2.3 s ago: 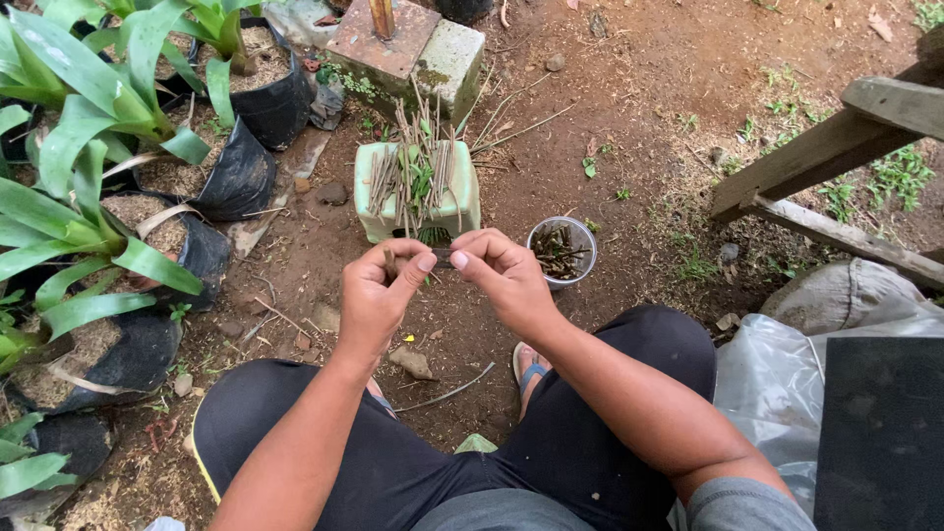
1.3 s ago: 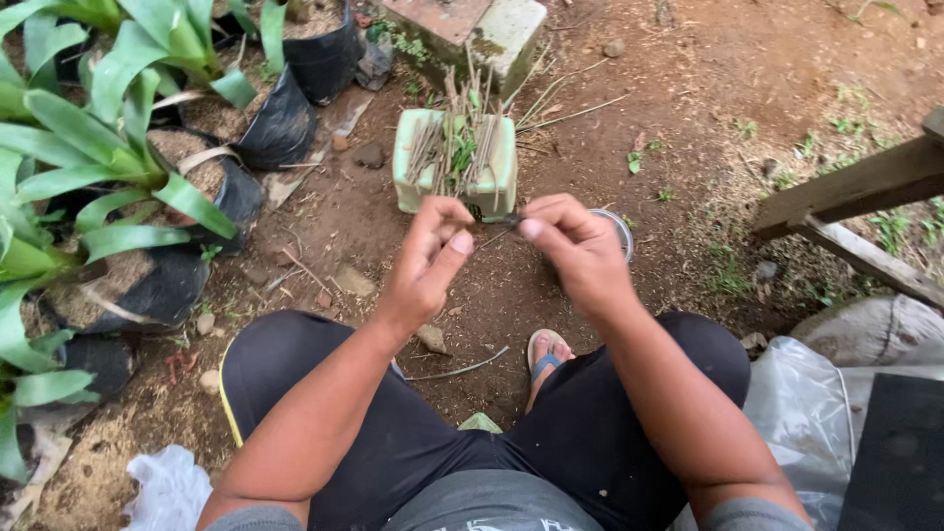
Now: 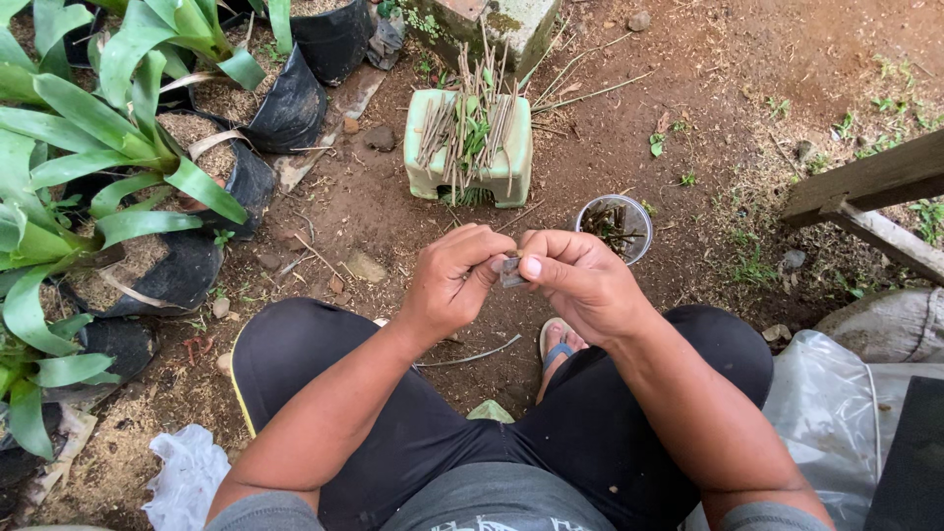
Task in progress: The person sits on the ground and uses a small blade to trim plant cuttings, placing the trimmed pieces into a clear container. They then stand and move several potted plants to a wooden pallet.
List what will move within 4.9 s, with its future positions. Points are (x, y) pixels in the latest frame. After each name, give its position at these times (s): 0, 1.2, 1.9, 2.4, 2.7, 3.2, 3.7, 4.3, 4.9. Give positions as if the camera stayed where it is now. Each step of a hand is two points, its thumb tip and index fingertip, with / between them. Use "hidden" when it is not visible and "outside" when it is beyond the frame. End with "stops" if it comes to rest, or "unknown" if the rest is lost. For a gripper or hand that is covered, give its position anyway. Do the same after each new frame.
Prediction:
small razor blade: (510, 271) (528, 263) (511, 284) (557, 241) (514, 285) (516, 287) (589, 212) (517, 290) (629, 179)
short brown stem cutting: (469, 273) hidden (484, 281) (498, 272) (494, 276) (496, 277) (476, 283) (497, 279) (485, 280)
left hand: (512, 259)/(510, 252) (499, 254)/(497, 256) (514, 270)/(512, 268) (509, 273)/(507, 278) (511, 273)/(511, 277) (516, 276)/(514, 279) (511, 283)/(507, 280) (515, 274)/(517, 270) (492, 265)/(501, 274)
right hand: (535, 262)/(531, 273) (552, 257)/(544, 265) (532, 272)/(528, 286) (577, 229)/(571, 250) (532, 275)/(535, 291) (537, 274)/(543, 290) (609, 207)/(602, 218) (535, 279)/(539, 293) (639, 171)/(629, 195)

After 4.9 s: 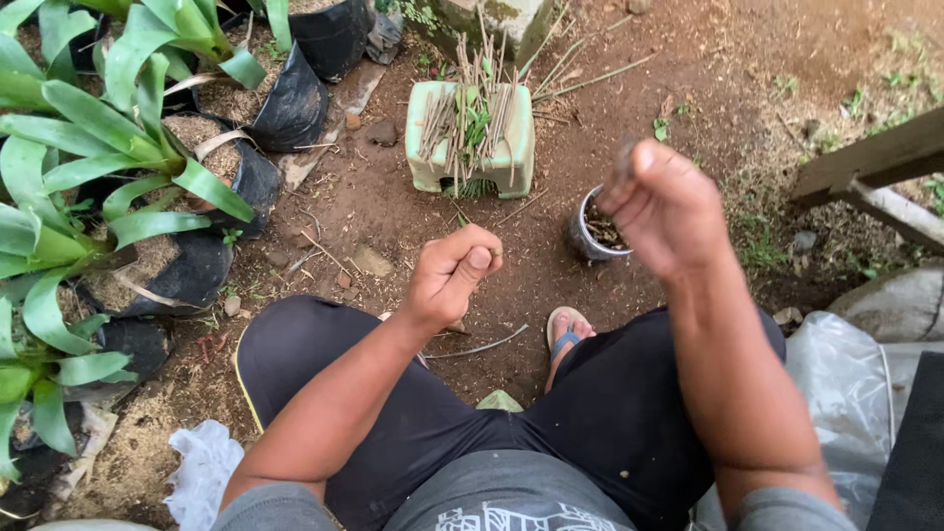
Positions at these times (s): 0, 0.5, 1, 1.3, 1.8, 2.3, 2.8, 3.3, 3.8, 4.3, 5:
small razor blade: (625, 159) (509, 268) (511, 271) (631, 152) (629, 140) (733, 108) (763, 121) (735, 106) (682, 104) (672, 117) (604, 116)
short brown stem cutting: (484, 266) (474, 268) (483, 267) (484, 254) (485, 235) (565, 189) (624, 188) hidden hidden hidden hidden
left hand: (490, 251)/(500, 260) (509, 255)/(509, 255) (510, 260)/(509, 271) (493, 265)/(496, 282) (515, 229)/(521, 218) (588, 189)/(581, 178) (633, 191)/(625, 183) (650, 223)/(647, 213) (640, 228)/(634, 221) (526, 146)/(517, 145) (421, 126)/(417, 127)
right hand: (635, 151)/(625, 176) (531, 255)/(534, 272) (530, 258)/(533, 271) (641, 149)/(635, 158) (652, 145)/(645, 151) (755, 118)/(746, 129) (785, 121)/(775, 137) (756, 113)/(744, 120) (699, 110)/(693, 110) (685, 115)/(682, 120) (614, 115)/(616, 117)

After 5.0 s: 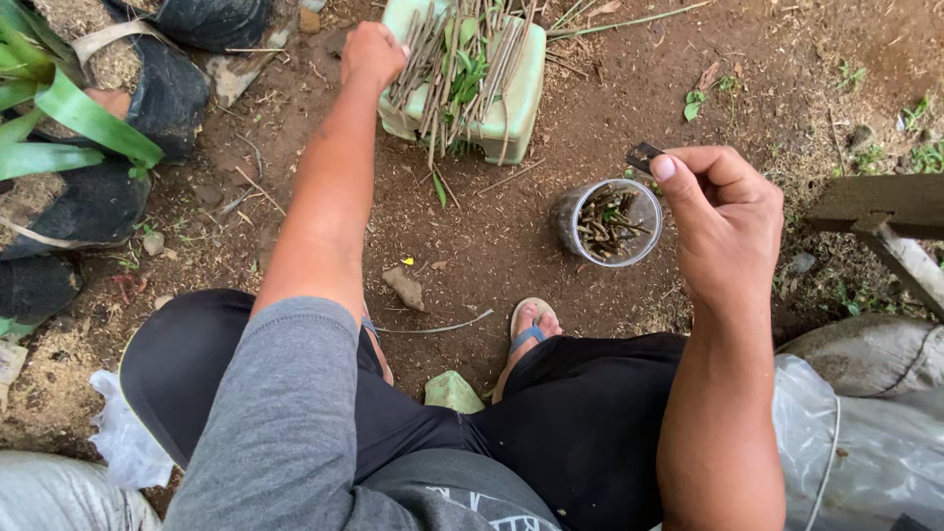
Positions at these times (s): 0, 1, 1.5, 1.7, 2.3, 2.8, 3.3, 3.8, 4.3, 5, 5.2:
small razor blade: (645, 158) (624, 158) (616, 159) (616, 157) (496, 286) (459, 270) (425, 256) (395, 242) (356, 256) (378, 285) (381, 283)
thick brown stem cutting: hidden hidden hidden (395, 7) (442, 221) (401, 318) (407, 293) (236, 235) (182, 313) (251, 312) (315, 293)
left hand: (400, 49)/(396, 48) (411, 57)/(402, 49) (404, 50)/(395, 36) (399, 30)/outside (416, 203)/(451, 179) (393, 322)/(414, 269) (415, 297)/(427, 268) (273, 279)/(297, 244) (205, 344)/(218, 262) (308, 355)/(294, 287) (368, 330)/(369, 300)
right hand: (659, 162)/(660, 162) (641, 166)/(641, 166) (635, 166)/(633, 169) (631, 161)/(630, 165) (521, 285)/(508, 286) (485, 357)/(469, 358) (485, 284)/(471, 300) (409, 230)/(408, 243) (369, 259)/(373, 259) (394, 290)/(390, 281) (403, 293)/(399, 285)

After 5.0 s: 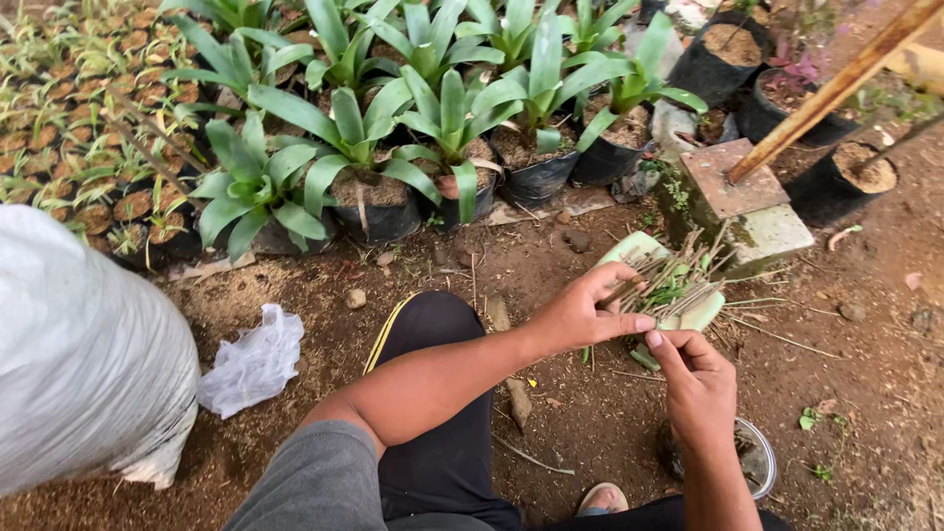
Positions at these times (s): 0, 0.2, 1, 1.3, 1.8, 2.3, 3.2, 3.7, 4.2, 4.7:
small razor blade: (645, 333) (648, 333) (662, 333) (700, 334) (699, 328) (654, 333) (662, 345) (775, 335) (688, 336) (673, 342)
thick brown stem cutting: (619, 291) (625, 310) (630, 286) (626, 275) (644, 296) (654, 323) (654, 330) (636, 314) stops
left hand: (645, 323)/(642, 294) (651, 343)/(643, 335) (642, 302)/(653, 287) (629, 285)/(642, 296) (642, 300)/(652, 303) (651, 327)/(666, 317) (657, 338)/(664, 326) (640, 318)/(648, 312) stops
right hand: (657, 340)/(651, 337) (660, 345)/(653, 342) (679, 346)/(672, 345) (716, 345)/(706, 342) (719, 342)/(707, 341) (676, 344)/(660, 346) (688, 354)/(680, 358) (793, 350)/(783, 354) (715, 343)/(703, 346) (693, 349)/(683, 352)

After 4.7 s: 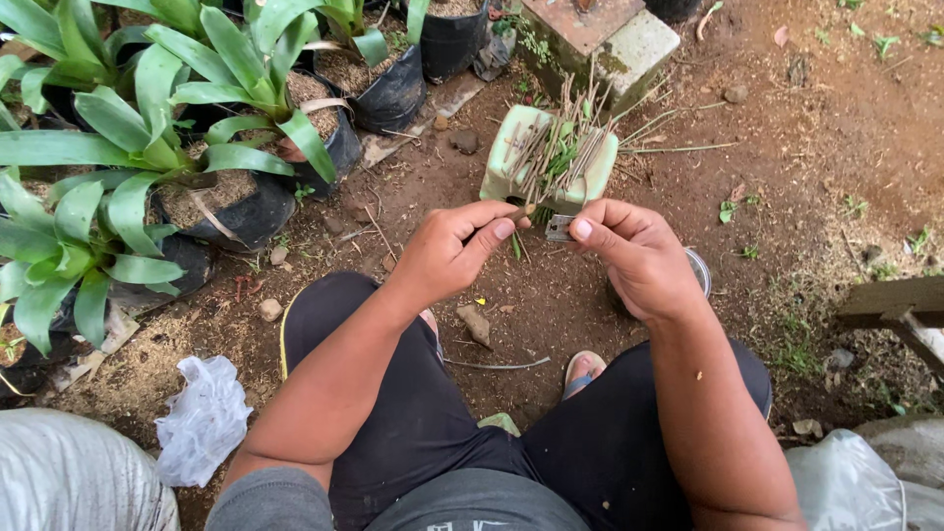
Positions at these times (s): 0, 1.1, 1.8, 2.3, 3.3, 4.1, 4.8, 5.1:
small razor blade: (561, 227) (527, 251) (535, 248) (534, 253) (528, 240) (692, 153) (536, 239) (651, 180)
thick brown stem cutting: (512, 215) (519, 239) (524, 233) (523, 239) (519, 228) stops
left hand: (511, 224)/(521, 212) (519, 245)/(529, 230) (518, 243)/(526, 227) (522, 247)/(531, 232) (517, 238)/(526, 219) (516, 242)/(521, 224) (524, 244)/(528, 224) (515, 244)/(523, 227)
right hand: (581, 227)/(574, 232) (551, 246)/(551, 260) (557, 241)/(555, 257) (556, 243)/(552, 255) (555, 236)/(550, 248) (696, 157)/(693, 165) (567, 234)/(559, 240) (668, 182)/(656, 185)

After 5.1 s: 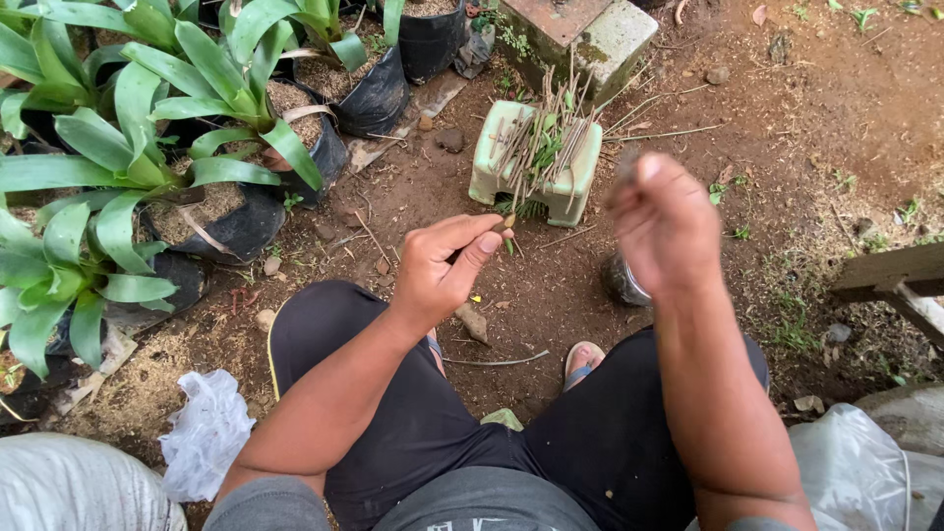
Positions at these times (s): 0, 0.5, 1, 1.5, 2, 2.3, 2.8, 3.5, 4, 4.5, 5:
small razor blade: (628, 165) (513, 248) (541, 211) (521, 255) (610, 191) (547, 252) (582, 213) (528, 247) (504, 256) (511, 267) (604, 178)
thick brown stem cutting: (499, 227) (505, 233) (507, 235) (514, 241) (518, 249) (516, 251) (499, 197) (469, 208) (500, 237) (508, 247) (505, 259)
left hand: (497, 237)/(505, 221) (502, 242)/(509, 227) (502, 244)/(514, 236) (510, 251)/(518, 243) (515, 258)/(522, 261) (520, 259)/(528, 256) (440, 186)/(439, 173) (465, 216)/(484, 197) (501, 243)/(509, 231) (505, 253)/(511, 243) (499, 265)/(505, 258)
right hand: (645, 166)/(634, 170) (535, 238)/(531, 249) (571, 208)/(569, 217) (543, 240)/(546, 258) (626, 187)/(624, 211) (568, 238)/(559, 249) (602, 206)/(600, 218) (542, 236)/(538, 246) (530, 247)/(525, 257) (534, 252)/(533, 266) (611, 169)/(613, 194)

